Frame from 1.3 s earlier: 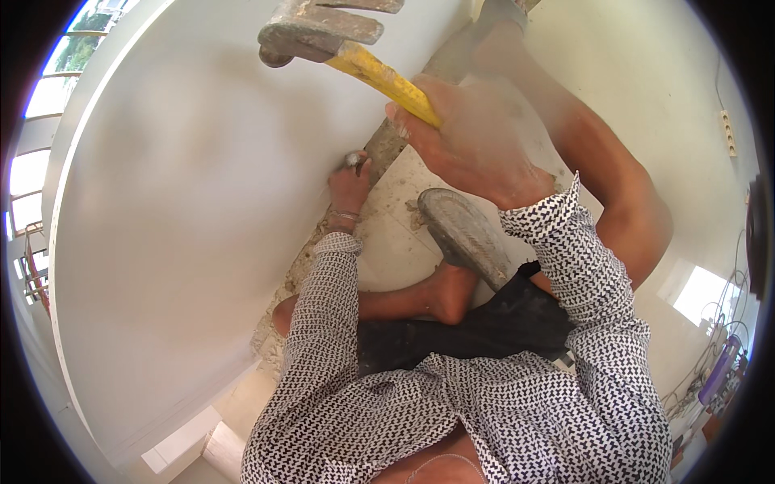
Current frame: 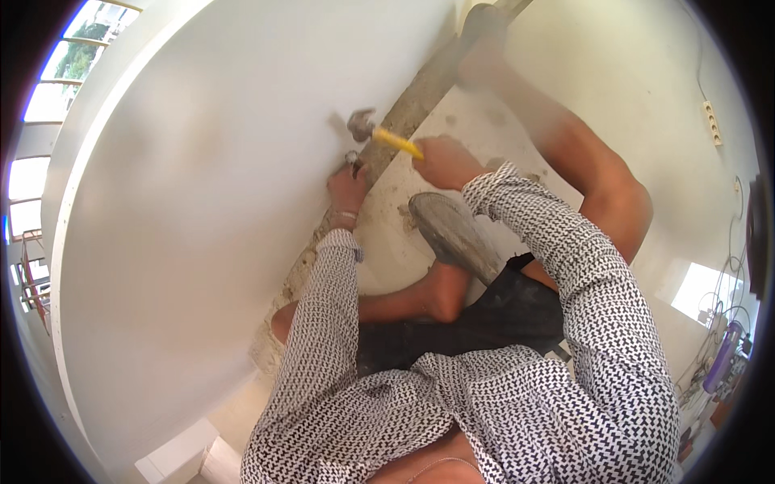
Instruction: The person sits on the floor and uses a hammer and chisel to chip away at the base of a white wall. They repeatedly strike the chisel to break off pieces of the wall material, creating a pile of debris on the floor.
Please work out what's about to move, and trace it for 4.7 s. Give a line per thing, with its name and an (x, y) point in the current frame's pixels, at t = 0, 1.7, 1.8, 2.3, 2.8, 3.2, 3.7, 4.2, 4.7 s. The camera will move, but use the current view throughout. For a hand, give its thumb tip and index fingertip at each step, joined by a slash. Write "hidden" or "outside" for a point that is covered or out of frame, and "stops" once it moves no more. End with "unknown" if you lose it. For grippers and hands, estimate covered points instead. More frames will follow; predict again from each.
yellow-handled claw hammer: (394, 140) (368, 196) (347, 189) (280, 228) (288, 218) (335, 185) (343, 175) (340, 180) (358, 216)
pointed steel chisel: (354, 161) (330, 205) (321, 214) (319, 221) (320, 218) (317, 219) (318, 200) (327, 203) (339, 202)
left hand: (369, 177)/(361, 175) (344, 213)/(337, 207) (335, 216)/(330, 210) (333, 221)/(327, 218) (334, 223)/(326, 218) (335, 214)/(329, 211) (340, 204)/(335, 198) (343, 205)/(335, 200) (348, 201)/(341, 196)
right hand: (418, 172)/(424, 166) (388, 220)/(395, 210) (372, 216)/(382, 207) (299, 252)/(306, 237) (310, 245)/(314, 226) (361, 213)/(372, 202) (370, 205)/(383, 200) (365, 210)/(374, 197) (385, 228)/(392, 220)

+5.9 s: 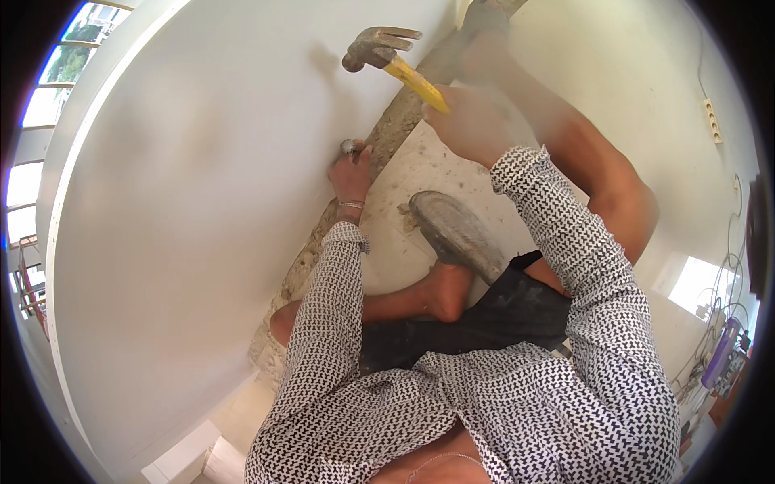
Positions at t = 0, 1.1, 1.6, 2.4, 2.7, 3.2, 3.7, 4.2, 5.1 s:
yellow-handled claw hammer: (412, 79) (405, 126) (412, 110) (408, 129) (396, 69) (480, 32) (407, 113) (430, 105) (506, 54)
pointed steel chisel: (349, 149) (365, 141) (359, 141) (364, 133) (366, 129) (365, 123) (375, 124) (383, 129) (396, 123)
left hand: (370, 148)/(363, 148) (382, 137)/(369, 136) (377, 153)/(362, 155) (386, 134)/(373, 134) (382, 137)/(368, 136) (389, 124)/(374, 126) (391, 130)/(375, 127) (400, 130)/(384, 132) (410, 121)/(406, 115)
right hand: (432, 108)/(441, 109) (428, 143)/(430, 134) (430, 142)/(435, 135) (436, 145)/(445, 144) (397, 104)/(398, 99) (473, 61)/(479, 68) (430, 132)/(433, 124) (449, 120)/(453, 113) (488, 74)/(492, 82)

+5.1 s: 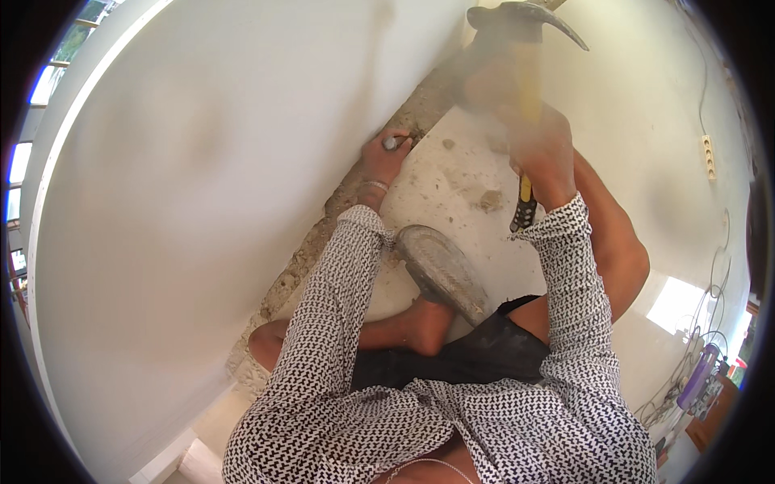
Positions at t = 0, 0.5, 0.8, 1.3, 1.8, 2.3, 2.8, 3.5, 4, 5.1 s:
yellow-handled claw hammer: (528, 91) (536, 91) (545, 85) (536, 85) (479, 132) (484, 160) (467, 169) (313, 246) (381, 180) (346, 212)
pointed steel chisel: (391, 143) (372, 155) (310, 236) (398, 170) (374, 189) (328, 261) (275, 303) (256, 390) (241, 374) (248, 356)
left hand: (407, 143)/(403, 136) (389, 153)/(383, 158) (332, 223)/(327, 229) (400, 169)/(397, 166) (373, 192)/(368, 184) (341, 253)/(337, 254) (273, 296)/(270, 296) (229, 394)/(226, 387) (211, 380)/(209, 369) (219, 358)/(219, 347)
right hand: (506, 112)/(507, 119) (511, 114)/(520, 126) (514, 111)/(526, 122) (507, 114)/(520, 123) (490, 157)/(498, 161) (496, 182)/(500, 168) (485, 200)/(495, 195) (339, 235)/(328, 225) (399, 160)/(385, 158) (370, 189)/(356, 188)

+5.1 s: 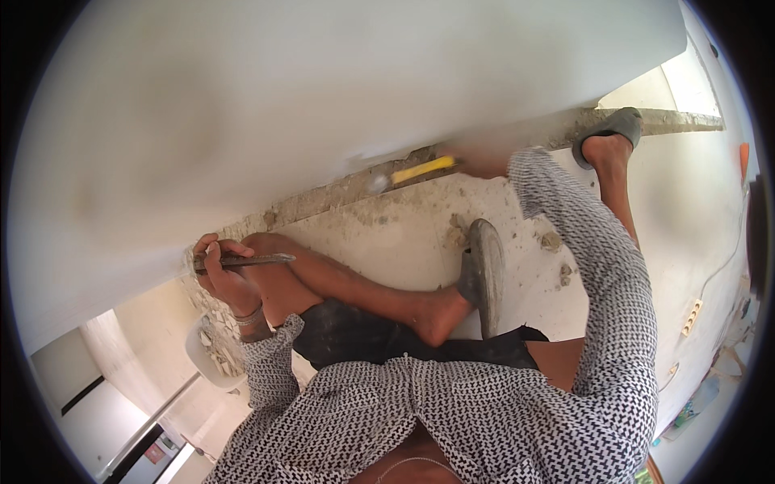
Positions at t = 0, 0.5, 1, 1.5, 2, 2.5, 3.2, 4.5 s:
yellow-handled claw hammer: (423, 168) (529, 149) (469, 153) (450, 159) (501, 156) (533, 147) (562, 142) (690, 250)
pointed steel chisel: (243, 260) (245, 259) (271, 232) (296, 214) (306, 219) (320, 220) (329, 208) (162, 277)
left hand: (208, 247)/(213, 233) (212, 246)/(216, 231) (239, 221)/(248, 212) (263, 209)/(276, 204) (280, 220)/(288, 214) (297, 215)/(304, 211) (314, 210)/(315, 198) (165, 273)/(169, 245)
right hand: (460, 164)/(445, 153) (567, 139)/(554, 132) (505, 149)/(491, 141) (495, 151)/(477, 144) (543, 156)/(531, 149) (569, 148)/(557, 141) (593, 148)/(588, 139) (683, 265)/(692, 262)

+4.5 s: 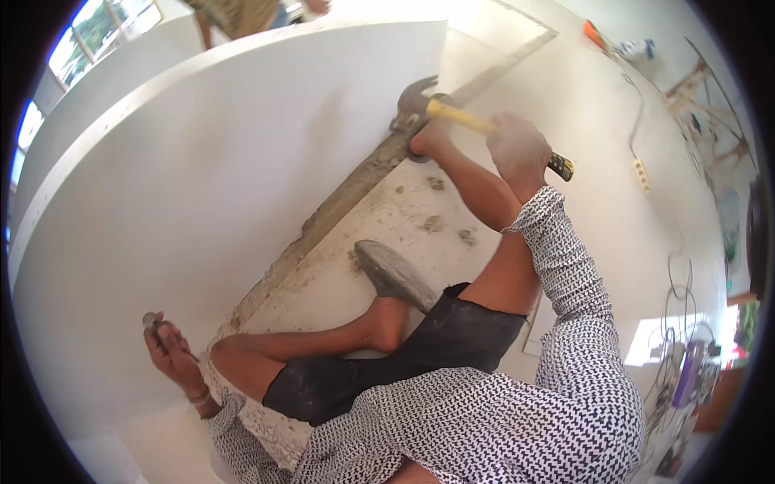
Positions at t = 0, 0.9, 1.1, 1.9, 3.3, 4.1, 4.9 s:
yellow-handled claw hammer: (460, 117) (561, 324) (550, 321) hidden (543, 340) stops
pointed steel chisel: (157, 333) hidden hidden (314, 420) (210, 398) (335, 326) (207, 290)
flat-tipped steel chisel: outside outside outside outside (267, 311) (360, 292) (414, 215)
left hand: (159, 325)/(160, 313) (232, 309)/(225, 296) (274, 329)/(268, 316) (319, 424)/(316, 424) (241, 376)/(233, 351) (371, 314)/(373, 296) (214, 303)/(214, 295)
right hand: (493, 132)/(496, 123) (551, 336)/(558, 335) (546, 330)/(555, 329) (407, 127)/(413, 121) (284, 358)/(263, 333) (370, 290)/(356, 271) (411, 223)/(412, 218)

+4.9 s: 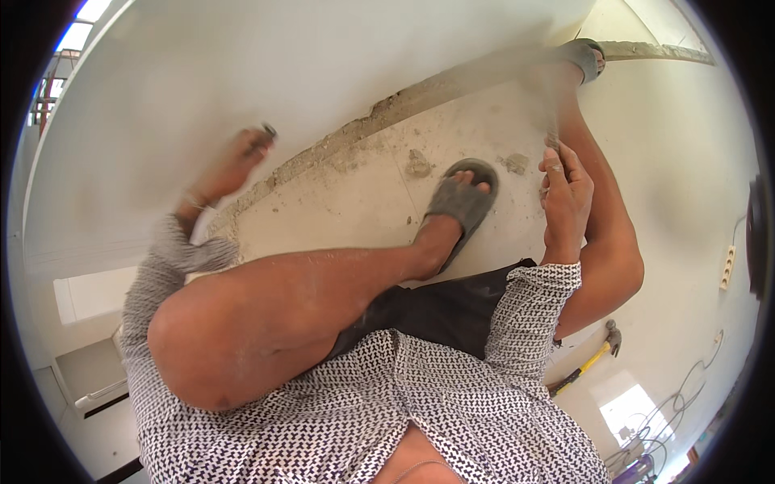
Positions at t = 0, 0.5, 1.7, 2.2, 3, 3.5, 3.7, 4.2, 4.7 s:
yellow-handled claw hammer: (592, 361) (592, 361) (592, 361) (612, 276) (603, 107) (583, 105) (605, 98) (605, 83) (623, 79)
pointed steel chisel: (260, 139) hidden hidden hidden (362, 239) stops
flat-tipped steel chisel: (552, 143) (572, 52) (580, 190) (536, 191) (527, 133) (537, 126) (526, 126) stops
left hand: (264, 155)/(269, 146) (353, 214)/(352, 192) (600, 177)/(605, 169) (543, 160)/(549, 151) (522, 136)/(531, 120) (529, 125)/(529, 117) (525, 127)/(525, 119) (534, 125)/(529, 121) (524, 125)/(525, 114)
right hand: (551, 150)/(550, 145) (550, 53)/(548, 46) (646, 197)/(646, 190) (603, 320)/(601, 323) (618, 156)/(615, 161) (597, 141)/(591, 150) (613, 139)/(608, 146) (615, 126)/(613, 132) (639, 118)/(634, 127)

